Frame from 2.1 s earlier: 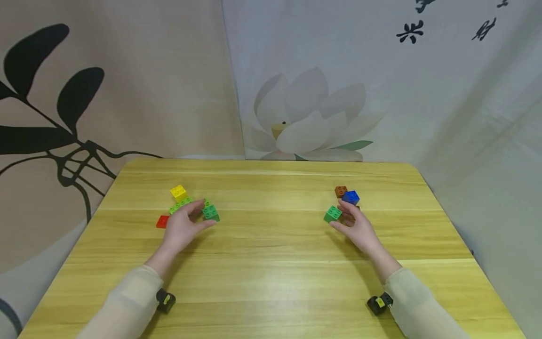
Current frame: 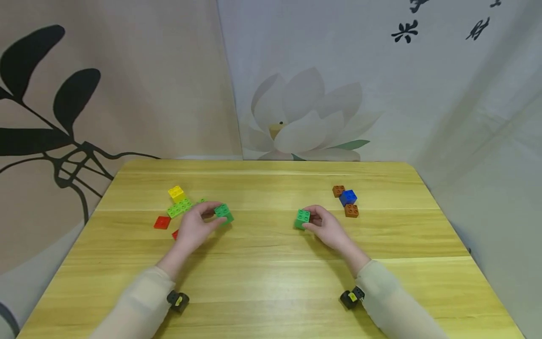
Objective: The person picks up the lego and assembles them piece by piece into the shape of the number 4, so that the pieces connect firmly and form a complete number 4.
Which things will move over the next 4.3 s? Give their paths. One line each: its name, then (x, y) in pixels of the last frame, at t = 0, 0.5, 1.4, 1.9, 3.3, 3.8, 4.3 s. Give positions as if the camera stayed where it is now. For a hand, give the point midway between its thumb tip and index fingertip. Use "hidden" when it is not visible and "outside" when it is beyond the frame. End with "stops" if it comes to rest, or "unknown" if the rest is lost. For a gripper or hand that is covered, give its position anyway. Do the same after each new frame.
green square lego brick: (224, 214) (239, 214) (264, 213) (273, 213) stops
green square lego brick: (302, 219) (287, 222) (277, 221) (277, 224) stops
left hand: (218, 211) (234, 212) (260, 212) (270, 211) stops
right hand: (298, 216) (283, 219) (272, 220) stops

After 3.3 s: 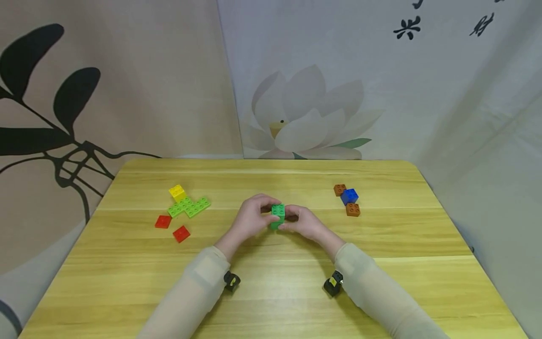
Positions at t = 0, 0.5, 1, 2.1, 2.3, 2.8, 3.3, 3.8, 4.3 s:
left hand: (275, 211) (275, 212) (275, 212) (274, 212) (273, 211) (253, 202) (222, 197) (203, 198) (198, 201)

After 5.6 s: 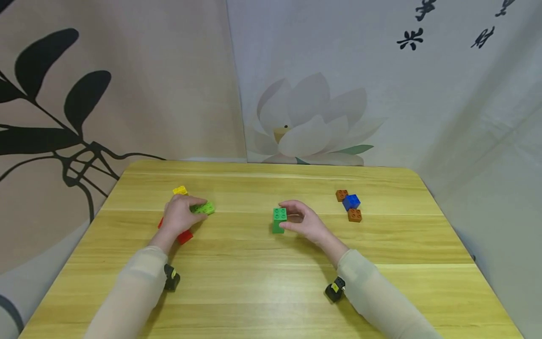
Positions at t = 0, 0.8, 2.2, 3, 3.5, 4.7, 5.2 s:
lime green lego plate: (204, 209) (219, 205) (273, 209) stops
left hand: (201, 208) (219, 203) (272, 209) (275, 211) stops

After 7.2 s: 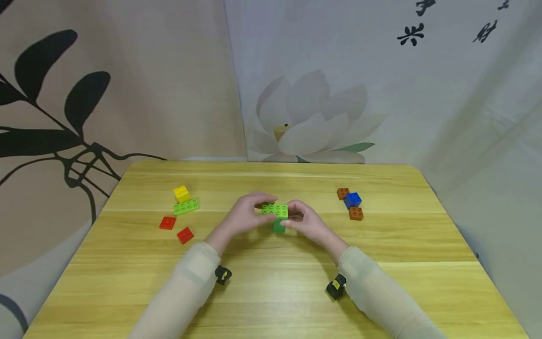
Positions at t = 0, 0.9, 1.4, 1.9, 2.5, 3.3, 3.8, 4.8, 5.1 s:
lime green lego plate: hidden (183, 207) (183, 207) (183, 207) (185, 206) (185, 207) (186, 206) (194, 204) (205, 204)
left hand: (271, 207) (229, 202) (218, 203) (194, 202) (185, 205) (182, 206) (184, 207) (192, 203) (204, 204)

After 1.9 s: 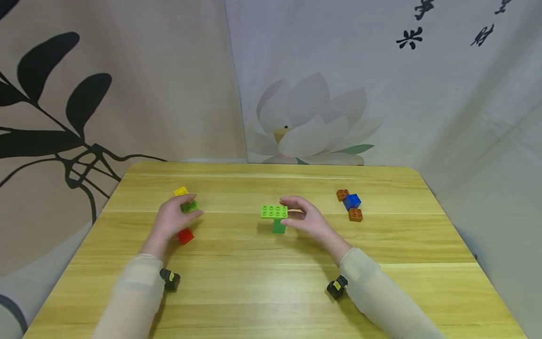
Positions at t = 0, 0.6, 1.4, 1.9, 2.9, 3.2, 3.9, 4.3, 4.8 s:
lime green lego plate: (189, 206) (186, 206) (186, 207) (186, 207) (194, 204) (206, 204) (245, 206) (258, 207) (260, 208)
left hand: (194, 203) (186, 206) (183, 207) (185, 208) (192, 204) (204, 205) (244, 207) (257, 209) (261, 208)

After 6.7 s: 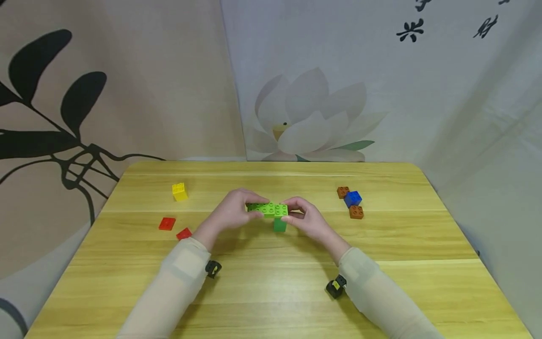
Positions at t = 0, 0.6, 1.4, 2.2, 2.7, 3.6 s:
left hand: (262, 208) (262, 208) (262, 208) (252, 204) (212, 200) (167, 207)

